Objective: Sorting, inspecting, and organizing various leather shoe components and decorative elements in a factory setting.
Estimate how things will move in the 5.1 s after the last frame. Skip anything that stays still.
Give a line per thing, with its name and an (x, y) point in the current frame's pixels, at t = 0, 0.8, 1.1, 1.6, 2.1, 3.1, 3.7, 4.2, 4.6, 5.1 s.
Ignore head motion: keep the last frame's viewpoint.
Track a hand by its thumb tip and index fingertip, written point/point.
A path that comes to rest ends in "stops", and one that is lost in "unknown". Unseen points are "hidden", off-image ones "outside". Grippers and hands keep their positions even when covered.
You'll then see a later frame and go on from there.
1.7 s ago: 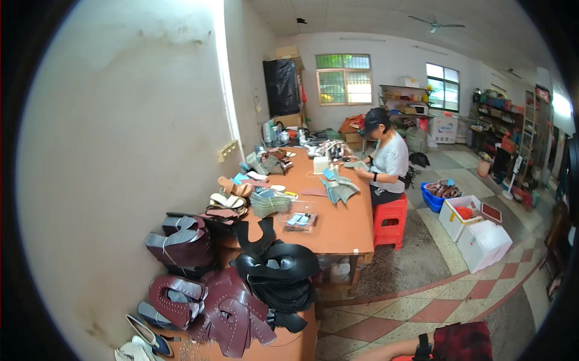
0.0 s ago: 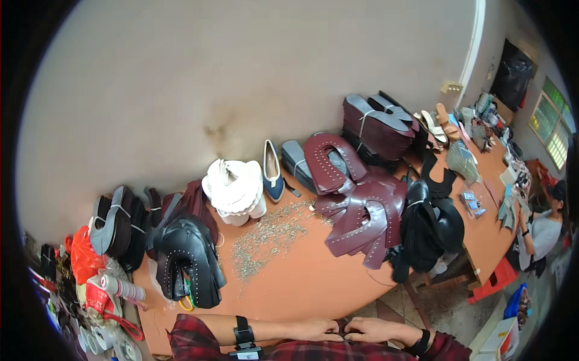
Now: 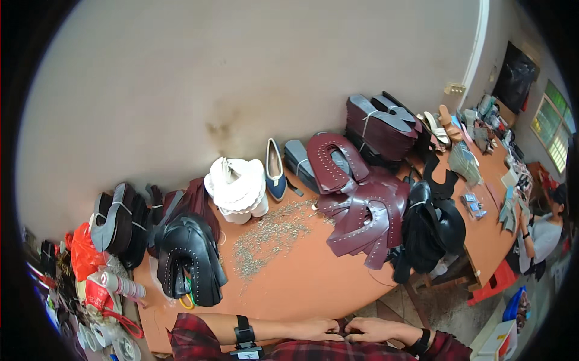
black waist bag with buckle strap: (342, 329) (325, 337) (324, 339) (341, 328) hidden hidden hidden hidden hidden hidden
left hand: (341, 340)/(333, 334) (323, 345)/(319, 337) (321, 347)/(321, 338) (306, 324)/(308, 324) (245, 223)/(250, 239) (434, 193)/(426, 197) (468, 280)/(464, 278) (456, 308)/(456, 306) (430, 316)/(431, 315) (414, 359)/outside
right hand: (347, 337)/(346, 330) (328, 347)/(329, 337) (324, 350)/(329, 341) (353, 352)/(356, 345) outside outside outside outside outside outside

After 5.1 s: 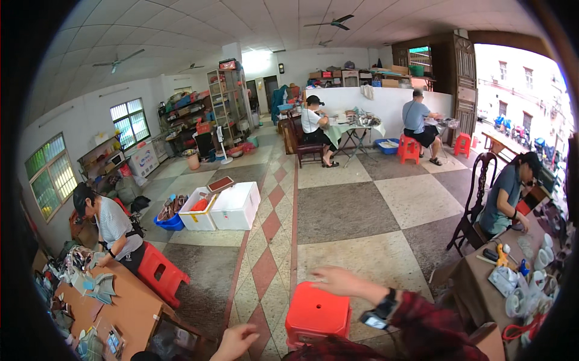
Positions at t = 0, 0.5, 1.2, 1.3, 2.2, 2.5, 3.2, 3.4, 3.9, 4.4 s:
left hand: (257, 335)/(256, 329) (268, 299)/(269, 297) (287, 325)/(285, 325) (280, 330)/(278, 330) (298, 350)/(286, 340) outside outside outside outside (259, 337)/(261, 334)
right hand: (315, 289)/(313, 278) (247, 334)/(242, 319) (253, 353)/(235, 348) (252, 352)/(237, 347) (284, 337)/(274, 338) (308, 327)/(297, 321) (376, 324)/(373, 324) (373, 332)/(371, 332) (365, 330)/(365, 331) (361, 304)/(360, 301)

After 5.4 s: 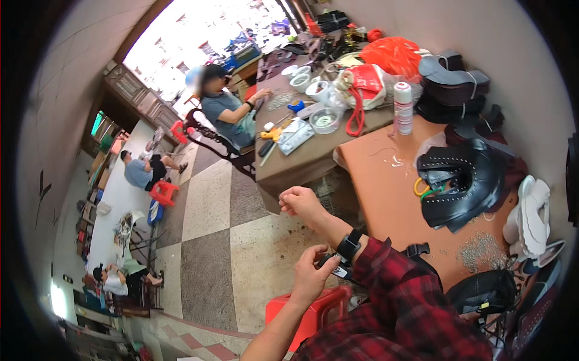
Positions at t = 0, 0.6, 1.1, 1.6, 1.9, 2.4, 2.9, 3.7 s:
left hand: (336, 259)/(328, 250) (335, 258)/(338, 253) (348, 274)/(350, 269) (365, 269)/(370, 254) (361, 268)/(367, 263) (368, 267)/(367, 267) (357, 272)/(355, 272) (375, 269)/(370, 255)
right hand: (283, 197)/(280, 199) (323, 196)/(320, 196) (321, 203)/(319, 201) (337, 186)/(331, 183) (339, 190)/(334, 188) (335, 190)/(331, 189) (336, 202)/(332, 202) (338, 213)/(334, 214)

